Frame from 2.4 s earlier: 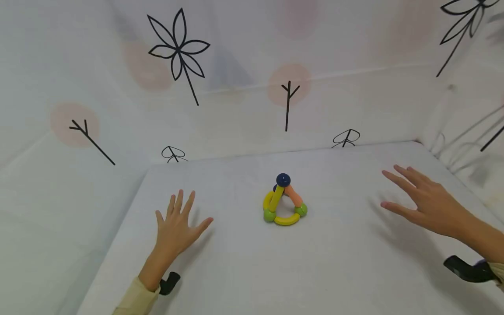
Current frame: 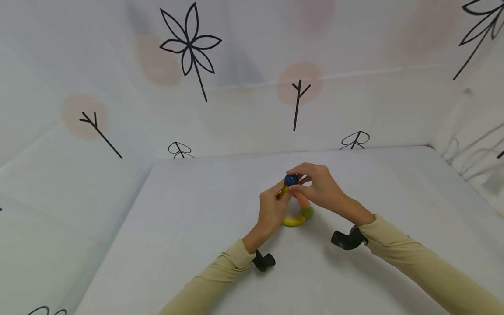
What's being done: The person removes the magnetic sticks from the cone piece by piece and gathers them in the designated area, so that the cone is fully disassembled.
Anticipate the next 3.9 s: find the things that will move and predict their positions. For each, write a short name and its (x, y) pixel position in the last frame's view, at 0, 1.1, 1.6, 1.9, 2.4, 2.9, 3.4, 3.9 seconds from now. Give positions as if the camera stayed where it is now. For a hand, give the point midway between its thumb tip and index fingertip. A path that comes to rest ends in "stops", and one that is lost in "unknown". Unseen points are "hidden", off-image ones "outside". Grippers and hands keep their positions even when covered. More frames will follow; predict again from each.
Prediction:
dark blue magnetic ball: (291, 180) (291, 180) (291, 180) (291, 179) (292, 178) (294, 177) (293, 175) (313, 171)
right hand: (295, 183) (294, 183) (295, 183) (295, 181) (295, 181) (298, 179) (297, 177) (318, 172)

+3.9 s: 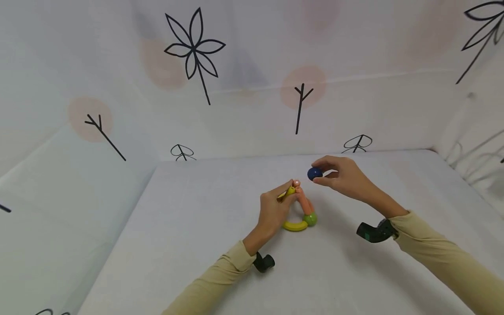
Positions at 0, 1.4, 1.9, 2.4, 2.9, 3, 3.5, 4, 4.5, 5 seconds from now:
dark blue magnetic ball: (315, 174) (321, 182) stops
straight orange magnetic stick: (305, 202) (305, 202) (305, 202) (305, 202) (305, 204) (305, 204) (306, 202) (316, 208) (329, 218) (334, 229)
straight yellow magnetic stick: (286, 194) (285, 194) (284, 195) (276, 201) (265, 217) (263, 220) (266, 230) stops
left hand: (304, 188) (303, 188) (303, 191) (288, 197) (270, 213) (268, 217) (268, 232) (276, 224) (296, 197) (308, 184)
right hand: (320, 175) (328, 181) (329, 182) (323, 178) (303, 191) (302, 192) (306, 193) (325, 204) (340, 218) (348, 233)

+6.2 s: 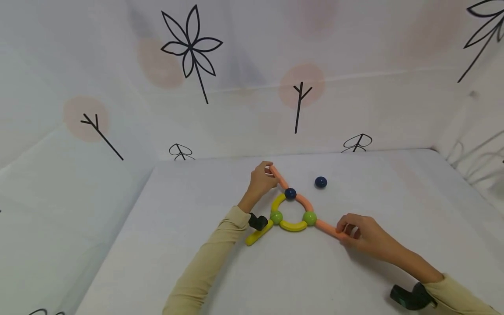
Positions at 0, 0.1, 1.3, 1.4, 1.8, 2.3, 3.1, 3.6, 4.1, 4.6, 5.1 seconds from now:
straight orange magnetic stick: (331, 230) (331, 230) (332, 232) (331, 231) (332, 231) (330, 231) (332, 244) (350, 233) (357, 208) (355, 191) (350, 184)
straight orange magnetic stick: (279, 178) (278, 178) (276, 181) (276, 181) (276, 181) (276, 181) (276, 181) (276, 181) (276, 181) (276, 181) (265, 184)
left hand: (284, 171) (284, 174) (313, 219) (314, 219) (322, 219) unknown
right hand: (346, 237) (346, 237) (347, 237) (347, 236) (344, 235) (341, 235) (349, 250) (365, 237) (371, 212) (369, 193) (365, 183)

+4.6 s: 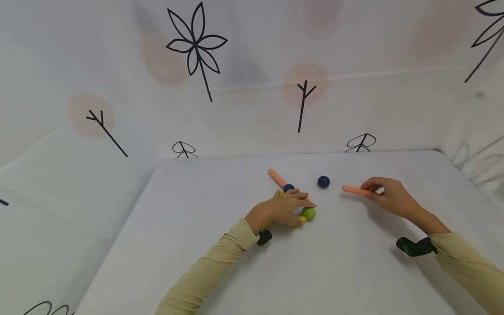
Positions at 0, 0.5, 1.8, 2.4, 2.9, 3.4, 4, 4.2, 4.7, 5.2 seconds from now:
straight yellow magnetic stick: hidden (272, 234) (291, 253) (309, 253) (307, 247) (319, 237) (321, 235) (330, 244) (357, 233) (373, 222)
straight orange magnetic stick: (277, 178) (268, 182) (253, 198) (249, 213) (239, 215) (244, 220) (247, 224) (248, 220) stops
left hand: (317, 216) (319, 214) (317, 216) (317, 209) (308, 228) (313, 230) (317, 226) (314, 221) stops
right hand: (372, 193) (368, 183) (340, 214) (317, 249) (316, 253) (329, 243) (334, 244) (343, 248) (368, 238) (386, 226)

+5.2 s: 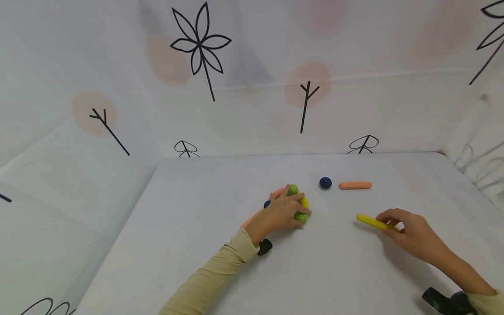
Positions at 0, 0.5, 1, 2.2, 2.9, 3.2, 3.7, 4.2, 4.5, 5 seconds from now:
straight yellow magnetic stick: (376, 223) (388, 208) (392, 196) (396, 187) stops
straight orange magnetic stick: (251, 219) (251, 219) (251, 219) hidden (265, 226) (264, 237) (277, 251) (287, 247) (302, 243) (324, 236)
ring of curved magnetic sticks and balls: (287, 207) (288, 206) (288, 206) (288, 206) (289, 207) (290, 208) (287, 213) (283, 214) (282, 217) (291, 219)
right hand: (388, 228) (400, 212) (404, 199) (404, 187) (353, 211) (334, 225) (294, 250) (295, 251) (315, 248) (333, 239)

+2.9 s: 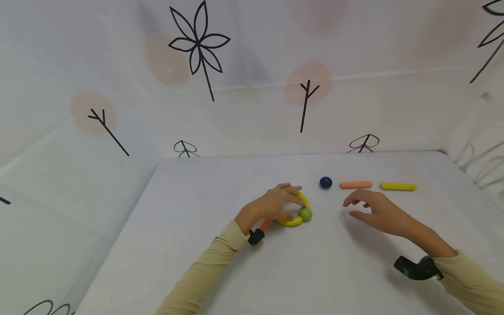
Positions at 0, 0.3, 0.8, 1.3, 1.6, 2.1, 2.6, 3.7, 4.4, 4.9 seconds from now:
straight orange magnetic stick: (265, 227) (264, 238) (277, 251) (287, 247) (302, 244) (324, 237) (326, 235) (351, 245) (369, 214) (365, 203)
ring of curved magnetic sticks and balls: (289, 207) (290, 208) (288, 213) (283, 214) (282, 217) (291, 219) stops
left hand: (306, 213) (309, 212) (315, 214) (306, 209) (303, 221) (311, 232) (317, 234) stops
right hand: (354, 211) (335, 225) (294, 250) (295, 252) (315, 249) (334, 239) (335, 237) (365, 251) (382, 216) (378, 203)

